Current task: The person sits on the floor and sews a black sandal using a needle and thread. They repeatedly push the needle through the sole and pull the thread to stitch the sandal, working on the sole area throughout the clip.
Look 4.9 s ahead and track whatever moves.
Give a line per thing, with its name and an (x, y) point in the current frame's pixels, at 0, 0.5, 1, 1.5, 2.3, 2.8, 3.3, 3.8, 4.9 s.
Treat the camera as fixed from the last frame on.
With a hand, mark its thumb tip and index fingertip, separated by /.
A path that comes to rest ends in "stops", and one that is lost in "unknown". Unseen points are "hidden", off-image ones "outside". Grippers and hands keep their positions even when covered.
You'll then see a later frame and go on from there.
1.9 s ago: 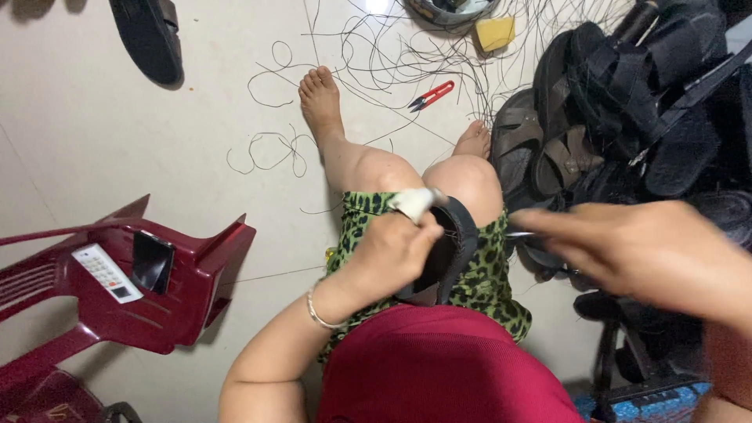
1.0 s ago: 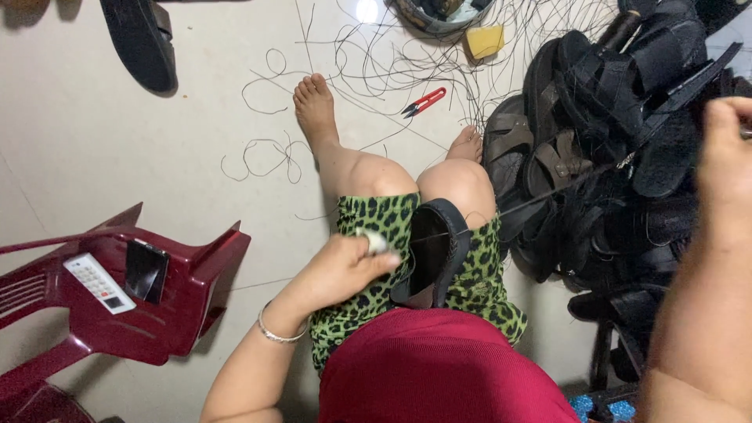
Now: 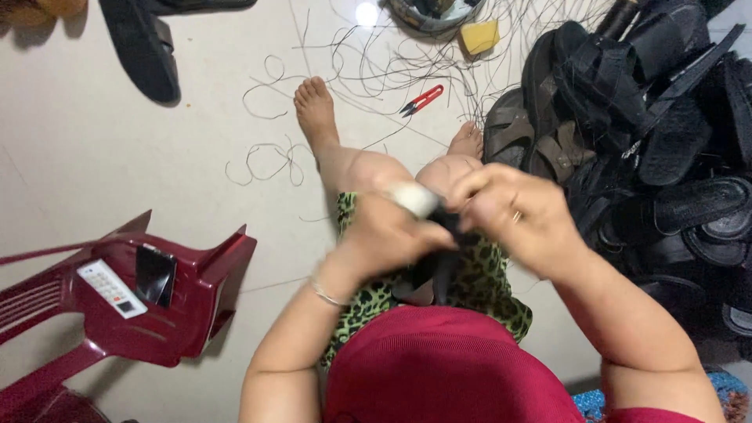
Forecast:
black sandal with stitched sole: (435, 258) (438, 263) (439, 250) (443, 252) (452, 244) (445, 251) (444, 247) (452, 253) (440, 257)
sewing awl needle with handle: hidden hidden hidden (479, 280) (491, 267) (474, 259) (466, 262) hidden hidden
black sewing thread: (444, 188) (361, 212) (389, 266) (437, 275) hidden hidden hidden hidden hidden
left hand: (399, 201)/(408, 203) (310, 222)/(272, 209) (346, 273)/(342, 272) (444, 300)/(419, 225) (464, 282)/(447, 219) (440, 292)/(426, 296) (451, 282)/(445, 285) (459, 273)/(457, 229) (409, 246)/(388, 271)
right hand: (474, 196)/(464, 224) (454, 242)/(451, 190) (462, 269)/(474, 235) (502, 298)/(480, 276) (515, 283)/(479, 258) (485, 268)/(495, 274) (482, 275)/(465, 250) (512, 276)/(501, 252) (547, 330)/(544, 336)

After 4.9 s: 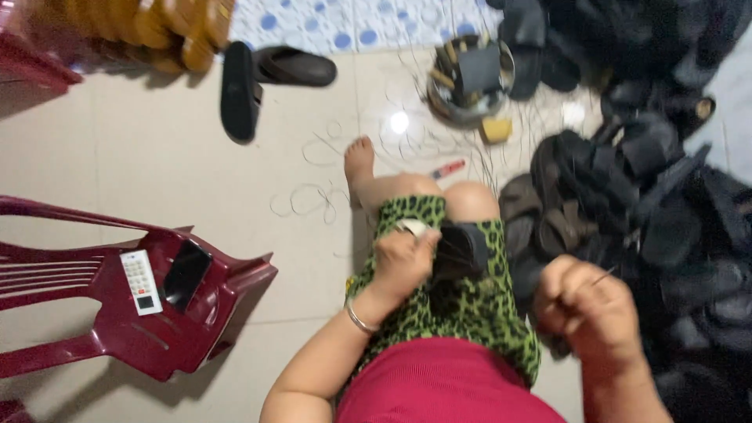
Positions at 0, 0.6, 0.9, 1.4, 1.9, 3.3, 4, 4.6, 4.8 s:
black sandal with stitched sole: (458, 250) (458, 250) (458, 250) (458, 250) (466, 242) (461, 232) (461, 232) (470, 242) (475, 238)
sewing awl needle with handle: hidden (539, 279) hidden hidden hidden hidden (506, 273) (508, 266) (512, 262)
black sewing thread: hidden (483, 266) (514, 264) (578, 260) hidden (424, 226) (374, 266) (468, 258) (474, 253)
left hand: (438, 235)/(417, 259) (435, 245)/(431, 251) (464, 276)/(475, 271) (407, 250)/(402, 237) (480, 250)/(477, 254) (337, 184)/(353, 194) (295, 223)/(284, 223) (480, 278)/(467, 221) (489, 270)/(472, 218)
right hand: (558, 287)/(556, 302) (521, 286)/(508, 294) (464, 288)/(456, 279) unknown

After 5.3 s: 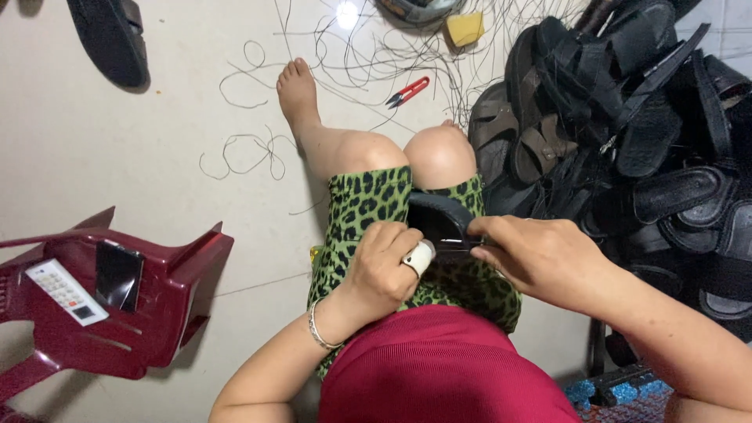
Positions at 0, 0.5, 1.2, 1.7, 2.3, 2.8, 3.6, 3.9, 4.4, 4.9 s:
black sandal with stitched sole: (441, 226) (449, 224) (440, 238) (442, 235) (453, 232) (453, 235) (445, 198) (445, 198) (435, 216) (447, 208)
sewing awl needle with handle: (472, 243) (480, 247) (464, 279) (692, 187) (612, 195) (587, 207) (522, 237) (506, 245) (477, 244) (486, 228)
black sewing thread: (449, 249) hidden hidden hidden (538, 215) hidden hidden (276, 225) (433, 244) (445, 237)
left hand: (443, 255)/(429, 253) (454, 260)/(459, 241) (425, 258)/(428, 231) (446, 251)/(443, 243) (464, 236)/(452, 241) (399, 257)/(422, 231) (462, 252)/(453, 216) (200, 196)/(199, 204) (453, 267)/(430, 193) (467, 257)/(442, 195)
right hand: (478, 252)/(474, 231) (498, 263)/(481, 244) (484, 293)/(458, 282) (667, 156)/(666, 147) (590, 178)/(586, 170) (471, 258)/(454, 231) (488, 231)/(478, 224) (514, 257)/(484, 215) (502, 264)/(466, 237) (503, 253)/(475, 229)

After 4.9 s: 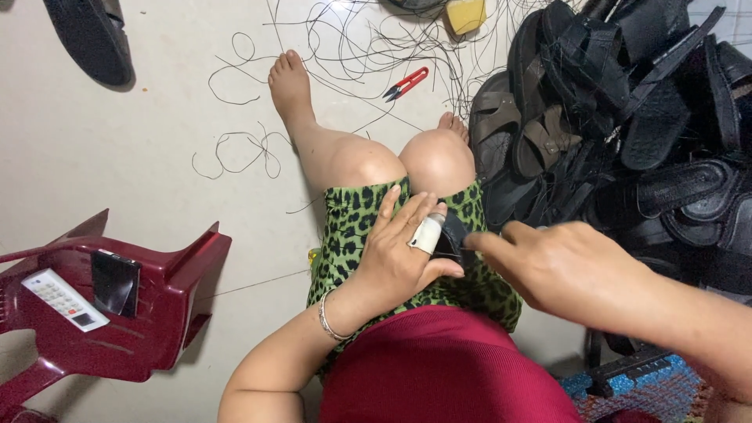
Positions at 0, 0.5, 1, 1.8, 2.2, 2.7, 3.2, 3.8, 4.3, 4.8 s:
black sandal with stitched sole: (449, 237) (445, 249) (457, 255) (441, 260) (441, 260) (442, 247) (440, 256) (432, 250) (440, 251) (445, 255)
sewing awl needle with handle: (489, 243) (472, 256) (469, 270) (464, 291) hidden hidden hidden hidden hidden hidden
black sewing thread: (447, 254) hidden hidden hidden (525, 225) (476, 246) (430, 266) hidden hidden (389, 271)
left hand: (468, 274)/(442, 210) (444, 289)/(440, 274) (450, 275)/(458, 237) (425, 292)/(432, 261) (338, 244)/(342, 226) (449, 252)/(438, 261) (329, 239)/(306, 214) (430, 265)/(388, 274) (441, 277)/(429, 254) (281, 283)/(307, 304)
right hand: (505, 269)/(477, 244) (482, 260)/(488, 256) (507, 276)/(490, 257) (472, 300)/(449, 281) (601, 212)/(593, 192) (493, 227)/(483, 209) (495, 338)/(484, 337) (503, 257)/(476, 275) (488, 252)/(478, 273) (480, 251)/(477, 220)

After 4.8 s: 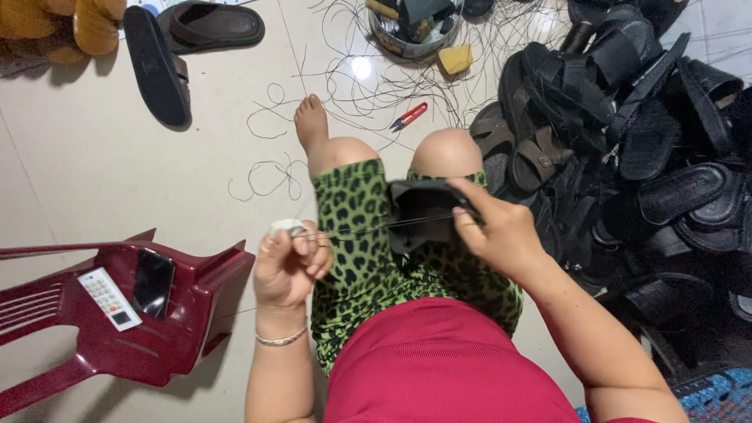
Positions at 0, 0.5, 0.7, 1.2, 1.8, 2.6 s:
black sandal with stitched sole: (427, 215) (422, 206) (422, 206) (430, 207) (430, 205) (431, 197)
sewing awl needle with handle: hidden (556, 208) (490, 251) (483, 248) (491, 244) (497, 236)
black sewing thread: (376, 227) (333, 250) hidden hidden hidden hidden
left hand: (283, 230)/(305, 253) (256, 235)/(238, 226) (392, 251)/(361, 205) (455, 267)/(434, 197) (458, 261)/(433, 191) (467, 256)/(440, 187)
right hand: (458, 213)/(452, 183) (526, 224)/(544, 168) (503, 268)/(478, 237) (500, 266)/(469, 243) (506, 260)/(471, 239) (512, 249)/(474, 230)

